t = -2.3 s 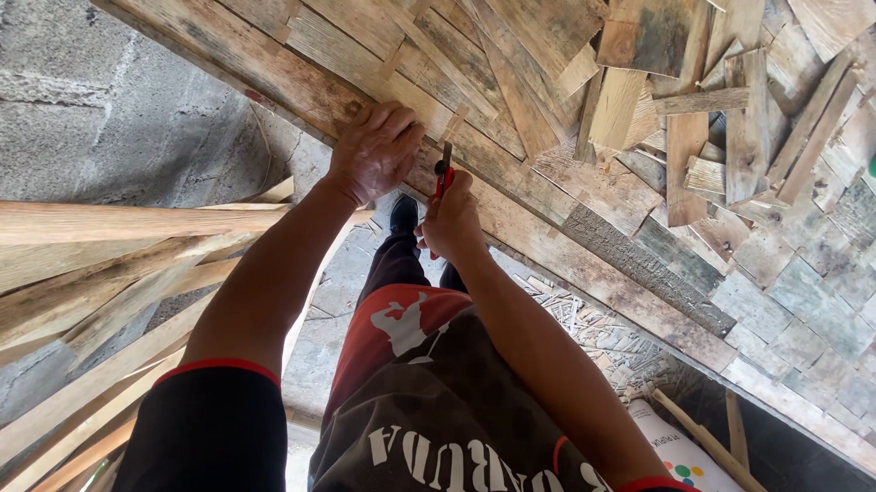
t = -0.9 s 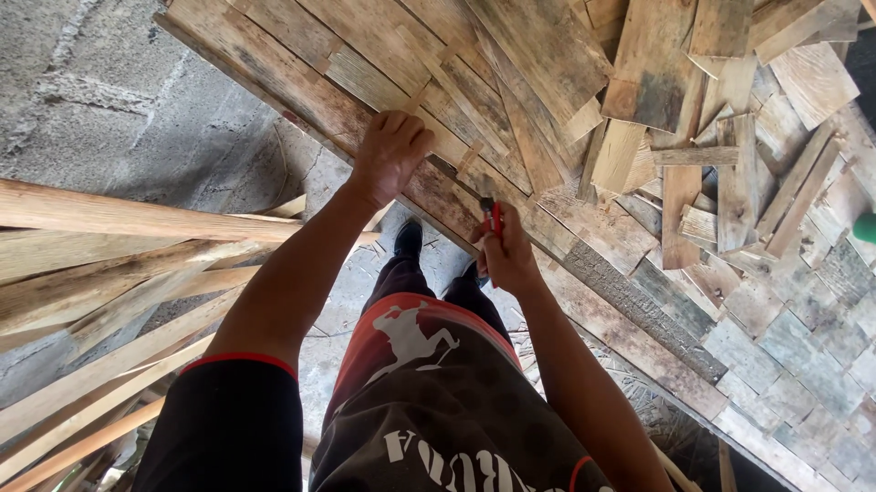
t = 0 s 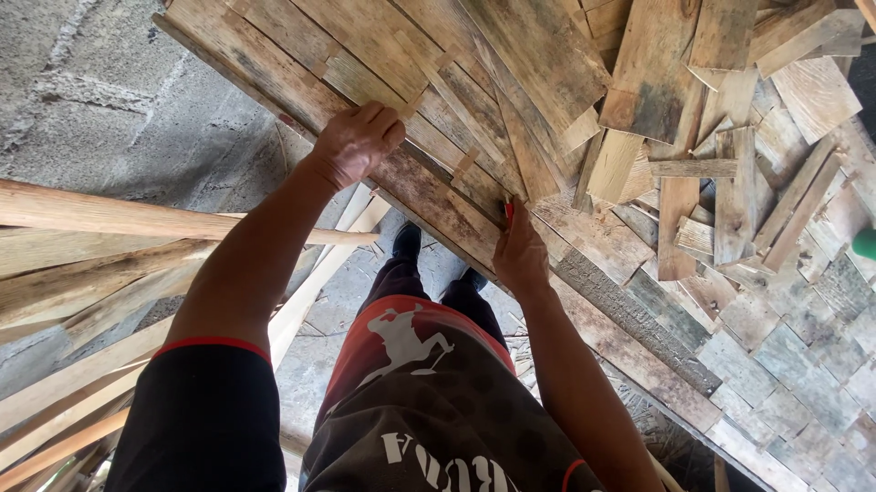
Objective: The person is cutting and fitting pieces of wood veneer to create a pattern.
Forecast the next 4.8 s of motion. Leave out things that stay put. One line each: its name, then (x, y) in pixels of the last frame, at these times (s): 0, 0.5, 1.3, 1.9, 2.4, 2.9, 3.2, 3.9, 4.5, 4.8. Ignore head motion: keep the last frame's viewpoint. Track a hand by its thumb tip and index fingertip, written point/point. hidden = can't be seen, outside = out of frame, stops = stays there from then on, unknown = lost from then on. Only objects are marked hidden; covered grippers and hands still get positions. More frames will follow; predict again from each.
red utility knife: (509, 212) (512, 209) (514, 209) (514, 210) (524, 216) (574, 236) (641, 279) (716, 239) (698, 253) (698, 253)
thin pale veneer sliver: hidden hidden (298, 26) (275, 15) (389, 51) (608, 166) (670, 185) (769, 215) (754, 209) (754, 209)
long narrow veneer strip: (463, 112) (463, 112) (463, 112) (463, 112) (463, 112) (463, 112) (463, 112) (463, 112) (455, 113) (433, 89)
left hand: (391, 130)/(385, 134) (331, 76)/(331, 76) (310, 55)/(304, 49) (300, 53)/(298, 47) (401, 132)/(406, 136) (536, 245)/(555, 214) (518, 197)/(519, 186) (469, 106)/(443, 113) (369, 115)/(370, 113) (314, 103)/(289, 68)
right hand: (506, 234)/(518, 194) (510, 229)/(520, 194) (512, 228)/(523, 194) (511, 230)/(523, 196) (511, 225)/(523, 202) (545, 235)/(545, 233) (625, 263)/(624, 264) (693, 244)/(735, 234) (493, 166)/(491, 158) (472, 146)/(477, 139)

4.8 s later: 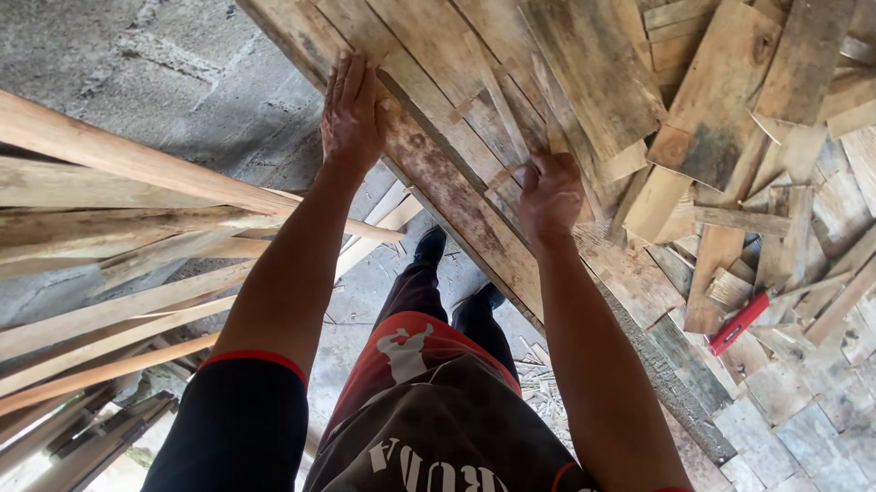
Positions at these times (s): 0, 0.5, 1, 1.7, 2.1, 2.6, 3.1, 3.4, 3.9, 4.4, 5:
long narrow veneer strip: (500, 102) (482, 104) (439, 129) (439, 131) (433, 124) (436, 127) (438, 119) (438, 119) (438, 119) hidden hidden
left hand: (381, 95)/(365, 57) (390, 98)/(379, 72) (392, 100)/(376, 66) (390, 98)/(381, 70) (385, 94)/(379, 67) (390, 93)/(382, 65) (389, 90)/(384, 57) (393, 89)/(387, 63) (452, 195)/(457, 151) (462, 194)/(475, 151) (490, 308)/(484, 300)
right hand: (527, 166)/(533, 160) (531, 172)/(528, 166) (485, 176)/(483, 171) (490, 184)/(487, 180) (484, 184)/(484, 182) (471, 216)/(482, 188) (465, 218)/(488, 181) (467, 217)/(489, 184) (470, 216)/(491, 181) (496, 285)/(521, 253) (626, 441)/(659, 445)

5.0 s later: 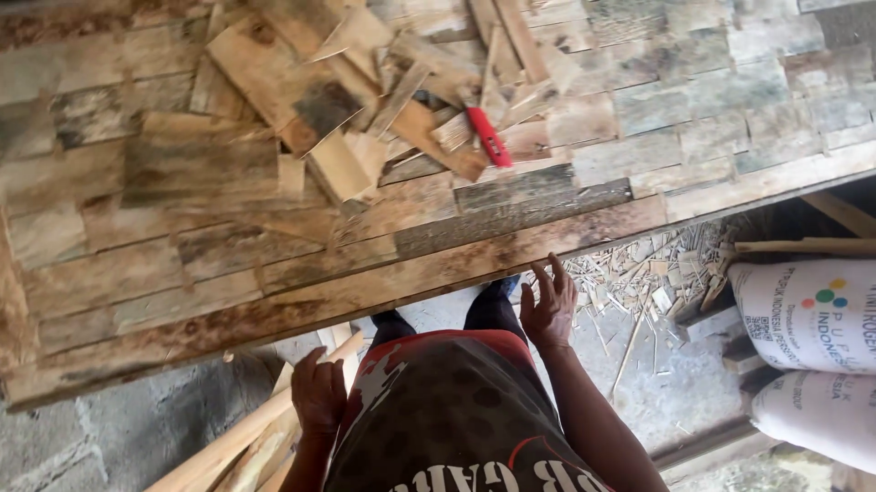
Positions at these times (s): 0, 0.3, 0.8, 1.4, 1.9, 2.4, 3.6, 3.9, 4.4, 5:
red utility knife: (487, 137) (487, 137) (487, 137) (487, 137) (439, 120) (468, 88) (498, 88) stops
thin pale veneer sliver: (489, 68) (489, 68) (489, 68) (489, 68) (489, 68) (491, 48) (509, 38) stops
stack of wide brown veneer sheets: (201, 169) (201, 169) (201, 169) (201, 169) (201, 169) (201, 169) (142, 172) (147, 148) (135, 149) (281, 68)
left hand: (338, 362)/(330, 364) (394, 322)/(391, 320) (512, 274)/(508, 270) (447, 243)/(444, 238) (340, 196)/(343, 191) (305, 148)/(332, 140) (215, 204)/(228, 217) (217, 153)/(219, 211) (185, 160)/(169, 213) (305, 75)/(308, 96)
right hand: (525, 287)/(534, 262) (586, 240)/(589, 230) (647, 228)/(641, 225) (549, 181)/(543, 168) (394, 168)/(378, 120) (425, 112)/(420, 82) (521, 162)/(524, 137) (517, 175)/(517, 156) (523, 181)/(522, 168) (520, 186)/(516, 173)

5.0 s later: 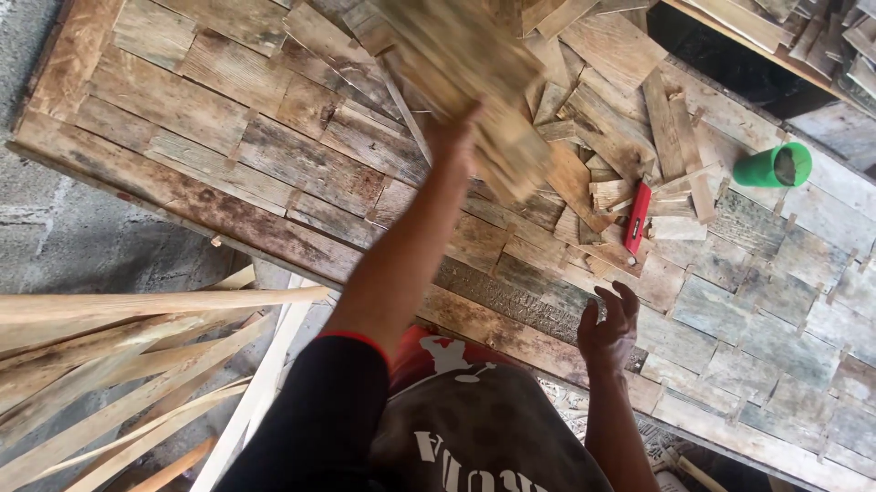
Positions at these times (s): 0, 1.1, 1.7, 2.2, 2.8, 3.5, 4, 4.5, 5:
stack of wide brown veneer sheets: (458, 68) (475, 28) stops
small piece of brown paper tape: hidden hidden hidden hidden hidden hidden hidden (743, 290) (753, 260)
small clump of tape pieces: hidden hidden outside outside outside (846, 344) (684, 280) (690, 285) (671, 285)
left hand: (480, 96)/(465, 108) (563, 337)/(551, 336) (711, 385)/(697, 376) (683, 364)/(669, 356) (709, 365)/(699, 357) (749, 363)/(741, 359) (662, 312)/(657, 313) (730, 280)/(715, 291) (755, 251)/(751, 247)
right hand: (594, 304)/(598, 292) (731, 404)/(744, 400) outside outside outside (875, 356)/(873, 356) (729, 295)/(721, 289) (777, 295)/(779, 294) (768, 259)/(763, 252)

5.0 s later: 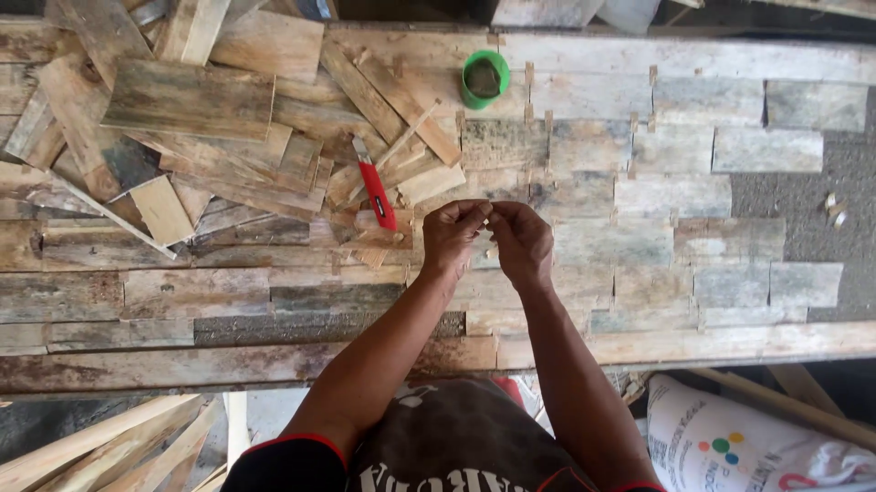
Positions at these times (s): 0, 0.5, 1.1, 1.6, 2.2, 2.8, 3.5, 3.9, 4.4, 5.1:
small piece of brown paper tape: (487, 219) (485, 119) (468, 77) (484, 76) (476, 80) (460, 81) (342, 242) (166, 334) (25, 367) (19, 374)
left hand: (487, 208)/(488, 205) (482, 112)/(481, 109) (473, 68)/(436, 67) (461, 64)/(433, 69) (465, 70)/(446, 51) (450, 81)/(432, 66) (324, 251)/(309, 245) (145, 357)/(130, 356) (10, 414)/outside outside
right hand: (492, 215)/(492, 208) (492, 125)/(493, 125) (479, 76)/(499, 65) (498, 76)/(518, 67) (498, 77)/(505, 63) (497, 107)/(482, 71) (347, 241)/(352, 240) (158, 331)/(163, 327) (4, 370)/(13, 364) outside/(5, 369)

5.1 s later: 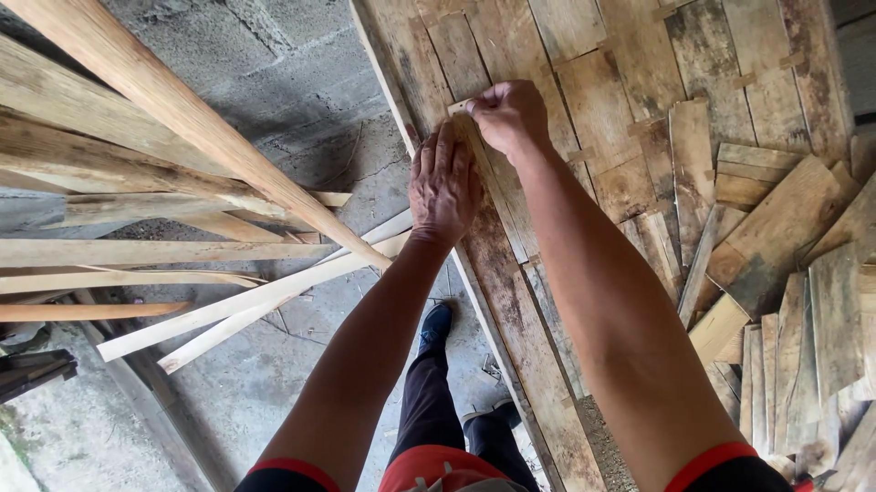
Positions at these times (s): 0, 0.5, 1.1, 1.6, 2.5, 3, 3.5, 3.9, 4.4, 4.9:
left hand: (474, 167)/(464, 131) (472, 164)/(459, 132) (468, 166)/(454, 133) (467, 166)/(455, 137) (466, 160)/(441, 109) (454, 153)/(431, 111) (436, 43)/outside (435, 44)/outside (437, 42)/outside (449, 46)/outside
right hand: (468, 104)/(477, 107) (469, 102)/(476, 107) (476, 89)/(495, 91) (468, 92)/(496, 94) (466, 86)/(492, 94) (477, 85)/(492, 90) (486, 104)/(494, 89) (485, 166)/(486, 152) (458, 330)/(459, 319) (499, 395)/(497, 386)

